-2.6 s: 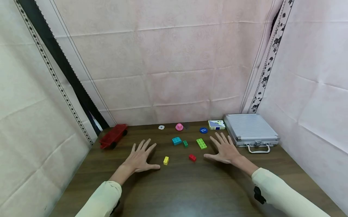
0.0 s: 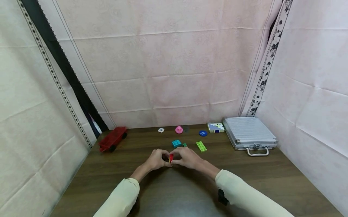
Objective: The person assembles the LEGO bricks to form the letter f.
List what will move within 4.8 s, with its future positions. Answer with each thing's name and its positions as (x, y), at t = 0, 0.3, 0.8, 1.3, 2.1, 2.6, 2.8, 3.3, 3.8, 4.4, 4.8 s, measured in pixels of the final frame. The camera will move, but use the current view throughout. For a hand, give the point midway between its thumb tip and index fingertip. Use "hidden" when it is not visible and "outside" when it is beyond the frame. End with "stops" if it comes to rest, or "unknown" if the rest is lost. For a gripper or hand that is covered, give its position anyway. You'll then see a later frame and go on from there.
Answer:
long lime green LEGO brick: (201, 146) (201, 146) (201, 146) (201, 146) (201, 146) (201, 146) (201, 146) (201, 145) (202, 146) (190, 147) (176, 153)
right hand: (169, 158) (169, 158) (169, 158) (169, 158) (170, 156) (186, 145) (193, 143) (200, 145) (200, 146) (187, 147) (174, 154)

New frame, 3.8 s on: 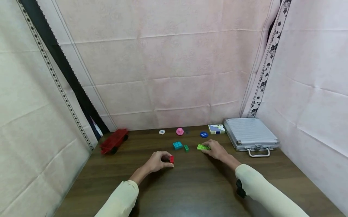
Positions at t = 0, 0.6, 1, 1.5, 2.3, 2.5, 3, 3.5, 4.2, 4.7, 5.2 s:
long lime green LEGO brick: (203, 148) (191, 149) (177, 155) (173, 158) stops
right hand: (201, 148) (188, 149) (175, 155) (170, 158) (170, 159) (170, 159) (173, 152) (185, 144) (185, 147) (183, 146) (179, 145)

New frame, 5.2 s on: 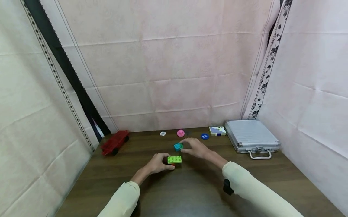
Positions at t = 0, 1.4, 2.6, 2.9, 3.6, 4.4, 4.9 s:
small dark green LEGO brick: (181, 146) (172, 156) stops
right hand: (179, 147) (170, 157) (170, 158) (171, 156) (181, 144) (176, 146) (177, 147)

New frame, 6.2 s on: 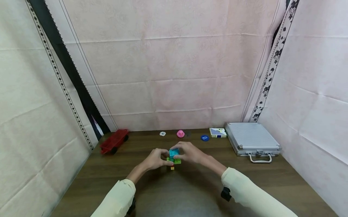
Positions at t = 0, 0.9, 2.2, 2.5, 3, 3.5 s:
small yellow LEGO brick: (172, 169) (172, 168) (178, 168) (181, 167) (182, 164) (182, 162)
small red LEGO brick: (172, 166) (172, 166) (178, 165) (181, 164) (183, 160) (183, 158)
long lime green LEGO brick: (175, 162) (175, 162) (179, 160) (182, 159) (182, 156) (182, 155)
small dark green LEGO brick: (172, 159) (172, 160) (176, 157) (180, 156) (181, 153) (181, 152)
turquoise square LEGO brick: (174, 153) (175, 155) (179, 153) (183, 151) (184, 149) (184, 148)
left hand: (172, 160) (172, 160) (176, 157) (179, 154) (181, 152) (180, 151)
right hand: (171, 154) (171, 157) (175, 152) (180, 150) (183, 151) (185, 151)

